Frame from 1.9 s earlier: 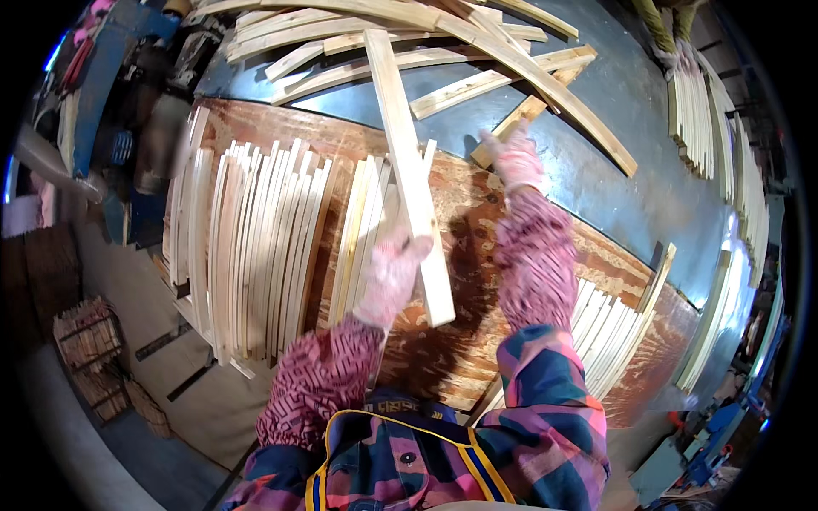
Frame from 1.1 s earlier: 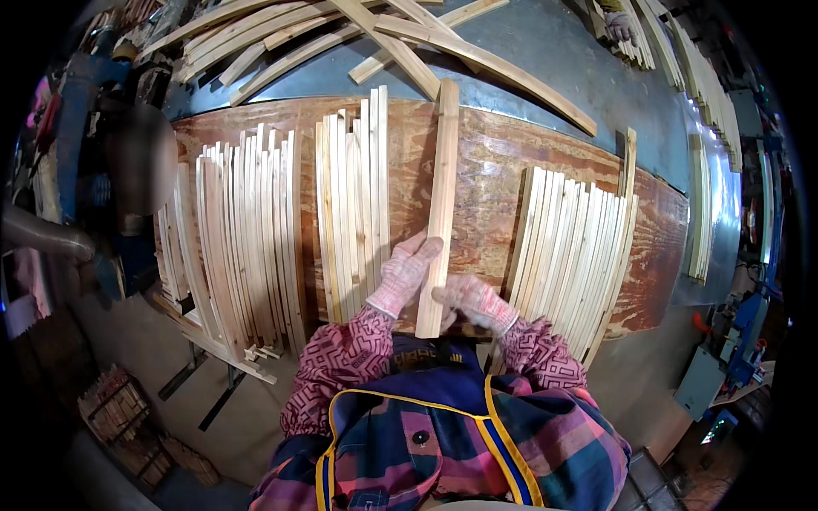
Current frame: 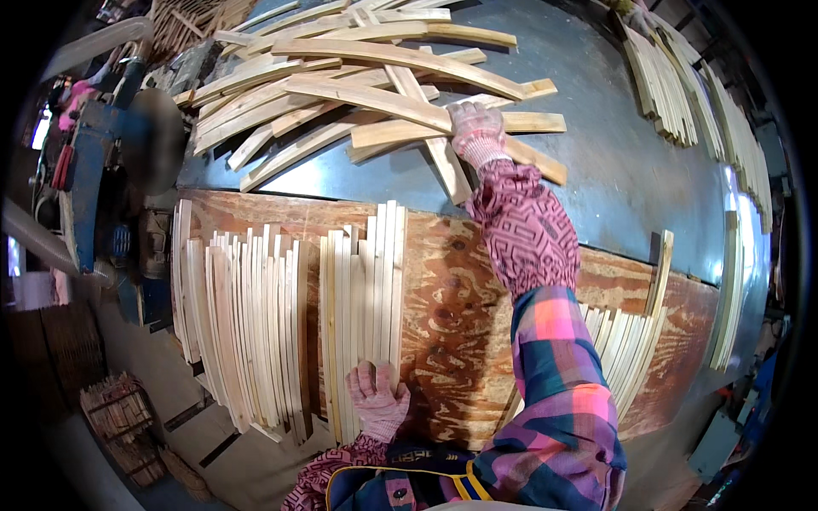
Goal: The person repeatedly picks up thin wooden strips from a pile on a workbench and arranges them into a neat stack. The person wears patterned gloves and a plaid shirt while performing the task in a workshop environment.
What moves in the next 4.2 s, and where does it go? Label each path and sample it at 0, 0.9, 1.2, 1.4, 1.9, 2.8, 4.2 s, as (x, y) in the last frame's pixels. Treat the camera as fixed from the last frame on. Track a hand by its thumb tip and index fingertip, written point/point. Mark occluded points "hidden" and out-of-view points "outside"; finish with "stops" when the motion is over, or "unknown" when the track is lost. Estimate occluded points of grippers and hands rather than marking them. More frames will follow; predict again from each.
tan curved wooden strip: (432, 118) (351, 314) (251, 310) (195, 318) (211, 293) (208, 314) (208, 314)
pale curved wooden strip: (460, 126) (442, 306) (436, 316) (433, 315) (440, 320) hidden hidden
brownish wooden strip: hidden (416, 141) (416, 141) (416, 141) (418, 124) (489, 335) (232, 308)
left hand: (400, 384)/(385, 365) (363, 338)/(368, 327) (278, 363)/(262, 349) (237, 365)/(229, 356) (220, 340)/(198, 318) (424, 356)/(422, 323) (240, 351)/(214, 334)
right hand: (464, 124)/(454, 107) (414, 319)/(445, 295) (423, 342)/(446, 314) (434, 318)/(440, 301) (457, 181)/(478, 151) (458, 375)/(463, 363) (455, 128)/(453, 104)

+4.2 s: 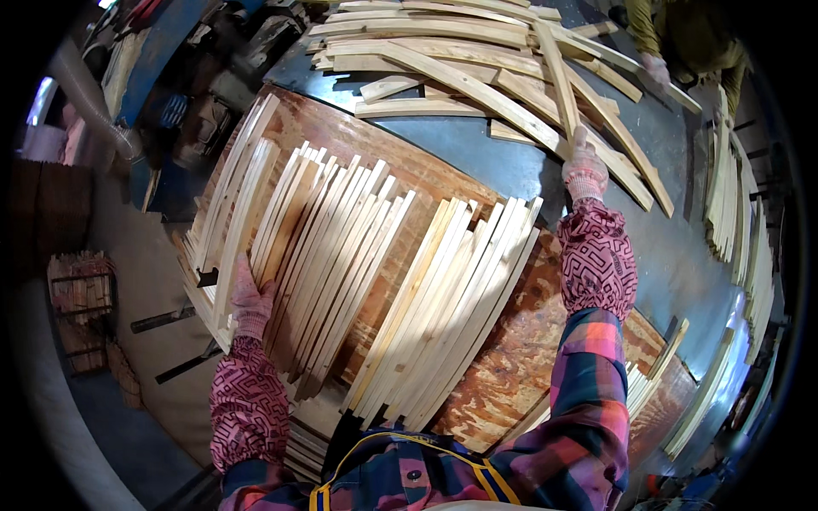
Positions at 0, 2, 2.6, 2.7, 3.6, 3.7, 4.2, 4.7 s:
brownish wooden strip: (282, 233) (272, 261) stops
long pale wooden strip: (560, 87) (431, 294) (395, 318) (369, 308) (250, 165) (248, 162) (239, 175) (239, 175)
small bunch of wooden strips: hidden (492, 306) (482, 316) (488, 325) (516, 334) (512, 340) (481, 344) (468, 315)
pale curved wooden strip: hidden hidden hidden hidden (572, 137) (572, 137) (572, 137) (564, 113)
left hand: (268, 281)/(247, 253) (415, 368)/(418, 352) (380, 382)/(396, 365) (343, 370)/(364, 356) (236, 227)/(225, 194) (230, 229)/(217, 195) (374, 339)/(369, 298) (412, 356)/(393, 313)
right hand: (575, 160)/(581, 140) (460, 339)/(493, 333) (459, 339)/(499, 327) (461, 340)/(495, 333) (495, 358)/(512, 359) (493, 357)/(516, 356) (448, 372)/(484, 363) (559, 216)/(594, 199)

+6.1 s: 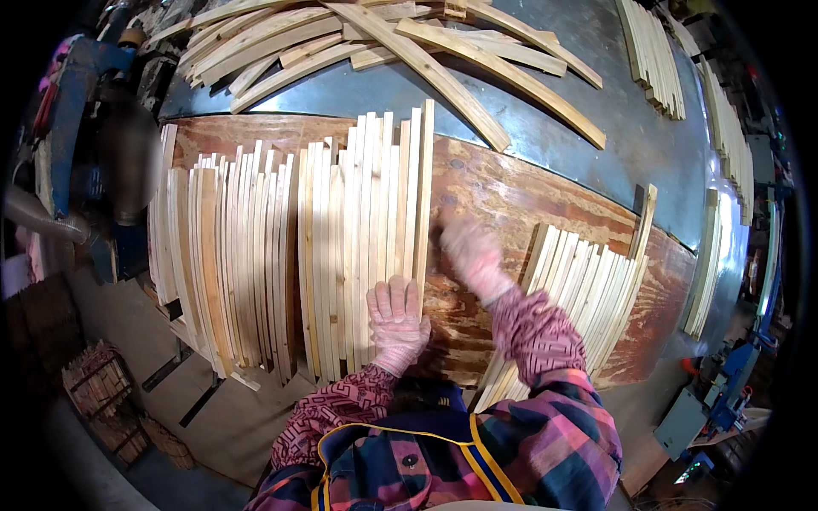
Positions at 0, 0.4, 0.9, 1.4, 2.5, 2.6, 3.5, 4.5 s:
pale knotted wooden strip: (428, 70) (446, 71) (356, 230) (359, 235) (335, 253) (335, 253) hidden hidden
pale curved wooden strip: hidden hidden (450, 53) (457, 54) (203, 257) (202, 261) (200, 259) hidden
pale curved wooden strip: hidden hidden hidden hidden (362, 70) (362, 70) (439, 149) (289, 207)
left hand: (426, 322)/(412, 284) (420, 322)/(419, 285) (386, 235)/(389, 203) (359, 265)/(354, 255) (226, 285)/(196, 257) (227, 283)/(196, 254) (226, 296)/(208, 282) (330, 238)/(316, 219)
right hand: (455, 239)/(459, 227) (490, 137)/(487, 126) (496, 277)/(494, 248) (496, 114)/(510, 99) (471, 255)/(482, 229) (470, 231)/(479, 212) (533, 238)/(552, 211) (383, 290)/(386, 256)

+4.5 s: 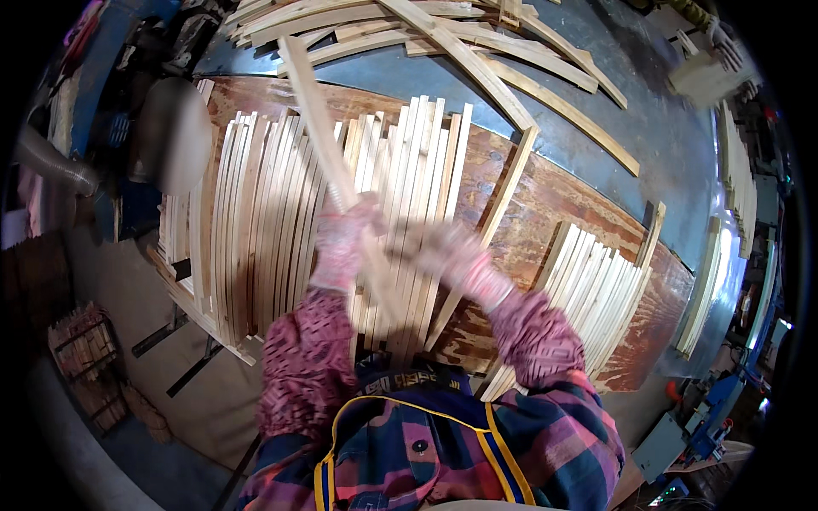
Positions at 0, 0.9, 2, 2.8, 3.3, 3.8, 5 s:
tan curved wooden strip: (489, 230) (489, 230) (448, 269) hidden hidden hidden hidden
long curved wooden strip: (463, 57) (432, 49) hidden hidden hidden hidden hidden
large bundle of wooden strips: (403, 230) (403, 230) (392, 255) (444, 229) (574, 178) (420, 278) (432, 334)
left hand: (368, 209)/(352, 191) (307, 253)/(288, 221) (357, 229)/(334, 195) (367, 253)/(339, 194) (498, 213)/(492, 117) (317, 279)/(333, 264) (386, 351)/(380, 308)
right hand: (414, 265)/(417, 234) (475, 111)/(479, 103) (447, 292)/(471, 268) (490, 297)/(512, 246) (625, 240)/(641, 208) (464, 340)/(475, 312) (455, 367)/(493, 334)

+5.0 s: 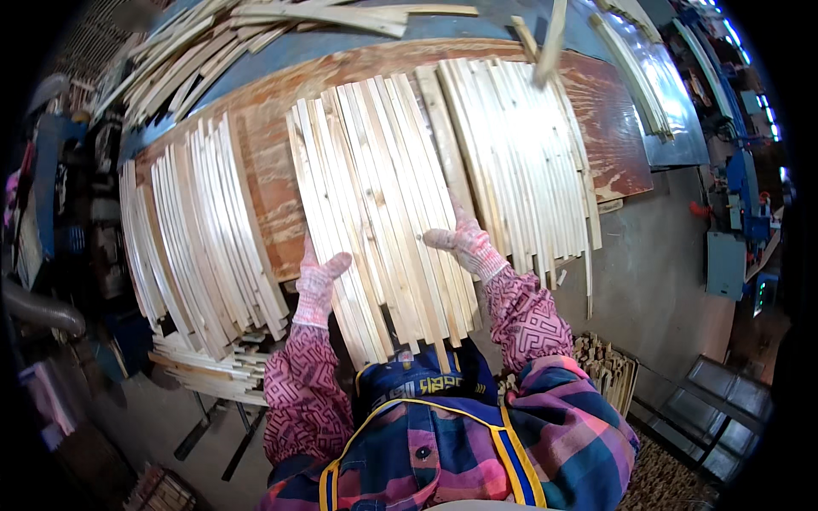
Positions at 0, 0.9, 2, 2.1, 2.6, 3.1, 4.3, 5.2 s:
large bundle of wooden strips: (381, 211) (479, 164) (500, 156) (510, 154) (504, 162) (534, 144) stops
short pale wooden strip: (552, 41) (588, 74) (571, 96) stops
pale wooden strip: hidden hidden hidden hidden hidden hidden (262, 74) (277, 107)
pale curved wooden strip: hidden hidden hidden hidden hidden hidden (277, 31) (315, 93)
left hand: (350, 255)/(327, 225) (473, 191)/(430, 171) (503, 182)/(457, 157) (514, 181)/(463, 156) (455, 163)/(425, 162) (471, 188)/(446, 158) (272, 103)/(279, 104) (305, 131)/(284, 123)
right hand: (431, 234)/(450, 190) (559, 115)/(567, 114) (548, 163)/(570, 162) (558, 160)/(579, 158) (558, 168)/(572, 170) (576, 163)/(588, 170) (303, 85)/(312, 87) (374, 128)/(368, 136)

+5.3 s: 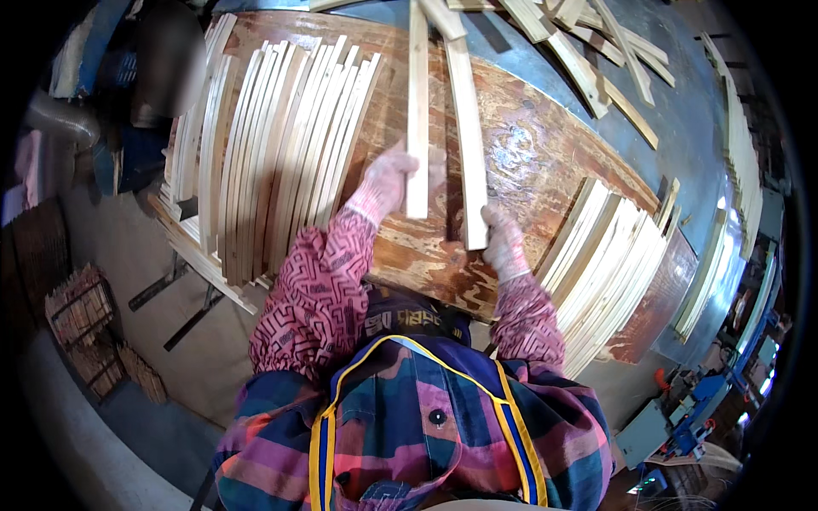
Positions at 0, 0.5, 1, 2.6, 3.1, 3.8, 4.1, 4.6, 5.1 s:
pale wooden strip: (418, 109) (410, 148) (385, 139) (371, 169) stops
pale curved wooden strip: (468, 134) (430, 154) (404, 168) (251, 128) (233, 110) hidden hidden hidden hidden
short pale wooden strip: hidden (473, 19) (484, 23) (447, 147) (442, 160) (676, 291) (665, 272) (671, 234) hidden
wide pale wooden strip: hidden (489, 180) (489, 180) (489, 180) (489, 180) (489, 180) (487, 171) (471, 163) (350, 135)
long pale curved wooden strip: hidden hidden hidden hidden hidden hidden (551, 72) (521, 41) (509, 98)
left hand: (419, 162)/(425, 136) (423, 223)/(395, 193) (384, 250)/(392, 241) (266, 205)/(252, 181) (233, 167)/(214, 141) (398, 210)/(393, 174) (496, 218)/(483, 171) (466, 189)/(463, 181) (347, 216)/(329, 200)
right hand: (485, 206)/(475, 203) (409, 268)/(430, 239) (455, 41)/(473, 50) (425, 240)/(464, 216) (415, 250)/(455, 234) (619, 349)/(640, 348) (630, 300)/(660, 302) (570, 114)/(585, 98) (516, 153)/(519, 134)

